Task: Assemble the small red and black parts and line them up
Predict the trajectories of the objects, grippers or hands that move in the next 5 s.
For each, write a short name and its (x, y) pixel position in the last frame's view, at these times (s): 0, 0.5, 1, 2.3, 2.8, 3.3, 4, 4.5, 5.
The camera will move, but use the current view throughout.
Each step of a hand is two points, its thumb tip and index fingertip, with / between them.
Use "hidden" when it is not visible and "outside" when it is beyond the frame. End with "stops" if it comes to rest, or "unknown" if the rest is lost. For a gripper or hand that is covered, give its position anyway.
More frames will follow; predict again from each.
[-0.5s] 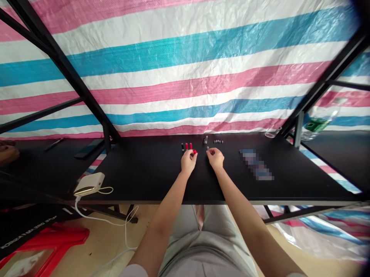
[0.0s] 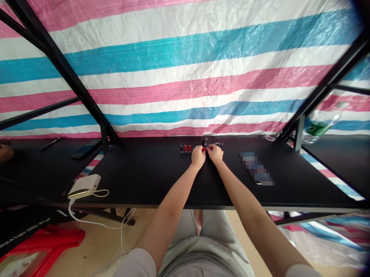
red cap: (190, 148) (190, 148) (190, 148) hidden (195, 150) (194, 148) (195, 149) (202, 147) (204, 145)
small translucent gray tube: (190, 152) (190, 152) (190, 152) hidden hidden (199, 150) (208, 148) stops
left hand: (203, 151)/(205, 151) (203, 147)/(203, 146) (203, 146)/(204, 146) (193, 153)/(190, 143) (194, 149)/(194, 149) (199, 149)/(198, 151) (198, 151)/(197, 150) (203, 149)/(204, 150) (203, 149)/(202, 149)
right hand: (208, 148)/(208, 148) (207, 147)/(207, 147) (207, 147)/(207, 146) (205, 151)/(204, 153) (202, 151)/(201, 151) (202, 151)/(200, 154) (209, 152)/(209, 152) (208, 149)/(208, 150) (208, 149)/(208, 149)

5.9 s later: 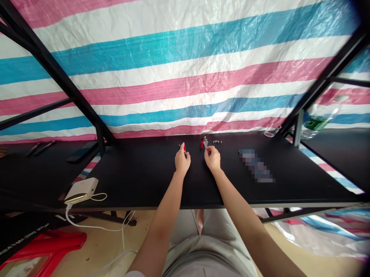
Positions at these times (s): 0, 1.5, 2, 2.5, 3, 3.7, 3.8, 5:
red cap: (184, 148) (197, 151) (194, 151) (190, 149) (191, 150) (195, 152) (198, 152) (201, 148)
small translucent gray tube: hidden hidden hidden (195, 151) (196, 153) (207, 148) stops
left hand: (187, 153)/(185, 143) (194, 152)/(194, 150) (197, 153)/(197, 151) (192, 150)/(192, 151) (195, 151)/(192, 151) (198, 154)/(197, 153) (200, 155)/(199, 154) (189, 154)/(187, 151)
right hand: (207, 151)/(206, 150) (202, 150)/(200, 156) (201, 150)/(200, 157) (197, 153)/(196, 154) (199, 155)/(199, 154) (208, 151)/(208, 151) stops

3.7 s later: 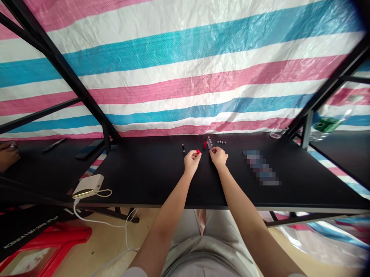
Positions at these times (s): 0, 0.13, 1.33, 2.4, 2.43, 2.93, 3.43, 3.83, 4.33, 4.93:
black cap: (183, 146) (183, 146) (183, 146) (192, 149) (191, 149) (191, 149) (191, 149) (193, 152) (198, 152) (205, 151)
small translucent gray tube: (183, 151) (183, 151) hidden (196, 152) (196, 152) (195, 152) (196, 153) (200, 154) (211, 151) (211, 151)
left hand: (201, 154)/(200, 153) (203, 155)/(203, 154) (192, 154)/(190, 150) (195, 151)/(195, 150) (195, 151)/(195, 150) (194, 151)/(193, 150) (194, 151)/(192, 151) (196, 153)/(194, 152) (200, 154)/(199, 152) (206, 154)/(204, 153)
right hand: (211, 151)/(211, 151) (210, 151)/(211, 151) (210, 152)/(211, 152) (199, 154)/(197, 156) (199, 154)/(197, 157) (197, 155)/(197, 156) (197, 156)/(196, 154) (204, 157)/(203, 156) (211, 154)/(211, 154) (211, 154)/(212, 153)

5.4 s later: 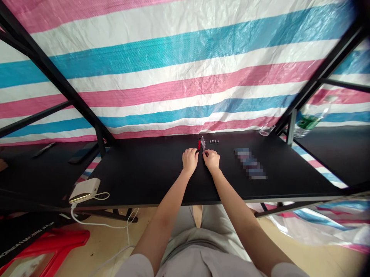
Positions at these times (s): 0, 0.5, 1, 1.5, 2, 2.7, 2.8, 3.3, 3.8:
black cap: (198, 152) (190, 151) (189, 151) (194, 151) (194, 152) (189, 151) (186, 150) (173, 147) (173, 146)
small translucent gray tube: (204, 152) (195, 150) (195, 150) hidden hidden (186, 151) (183, 149) hidden hidden
left hand: (197, 153)/(197, 151) (191, 153)/(190, 151) (190, 152)/(190, 151) (194, 155)/(195, 147) (193, 155)/(194, 152) (192, 153)/(192, 153) (189, 151)/(189, 152) (175, 151)/(174, 152) (175, 150)/(174, 150)
right hand: (205, 153)/(205, 153) (199, 156)/(200, 156) (199, 155)/(200, 157) (199, 154)/(200, 156) (198, 155)/(198, 155) (196, 156)/(195, 153) (197, 155)/(196, 153) (200, 155)/(197, 153) (201, 155)/(199, 153)

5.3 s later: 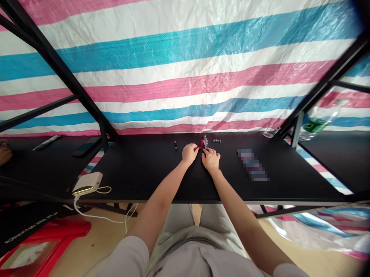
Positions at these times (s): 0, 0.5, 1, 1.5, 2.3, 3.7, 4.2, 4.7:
red cap: (198, 148) (189, 150) (187, 150) (188, 150) (192, 150) (179, 144) stops
small translucent gray tube: hidden hidden (194, 150) (194, 150) hidden (179, 148) stops
left hand: (198, 148)/(198, 149) (188, 152)/(187, 152) (185, 152)/(184, 152) (184, 152)/(184, 151) (190, 155)/(190, 147) (177, 155)/(176, 150) (202, 152)/(203, 141) (196, 147)/(197, 148)
right hand: (204, 154)/(202, 150) (202, 153)/(201, 150) (199, 153)/(197, 151) (198, 154)/(196, 151) (193, 154)/(193, 152) (187, 151)/(185, 150) (208, 149)/(207, 148) (202, 152)/(202, 148)

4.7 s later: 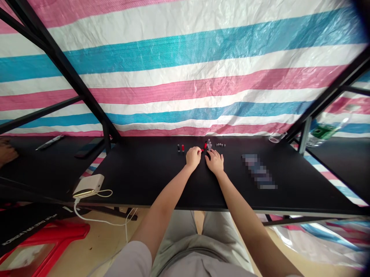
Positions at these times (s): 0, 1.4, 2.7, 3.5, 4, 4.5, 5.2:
red cap: (203, 150) (193, 151) (199, 151) (189, 148) stops
small translucent gray tube: hidden (199, 152) (195, 150) hidden hidden (188, 151) (188, 151)
left hand: (200, 151)/(202, 152) (190, 154)/(190, 154) (196, 157)/(197, 150) (182, 155)/(182, 150) (182, 156)/(182, 151) (181, 156)/(182, 151) (202, 156)/(201, 144)
right hand: (206, 156)/(206, 152) (205, 156)/(203, 154) (204, 156)/(203, 152) (189, 152)/(190, 151) (187, 151)/(188, 151) (189, 150)/(190, 150) (212, 148)/(211, 149)

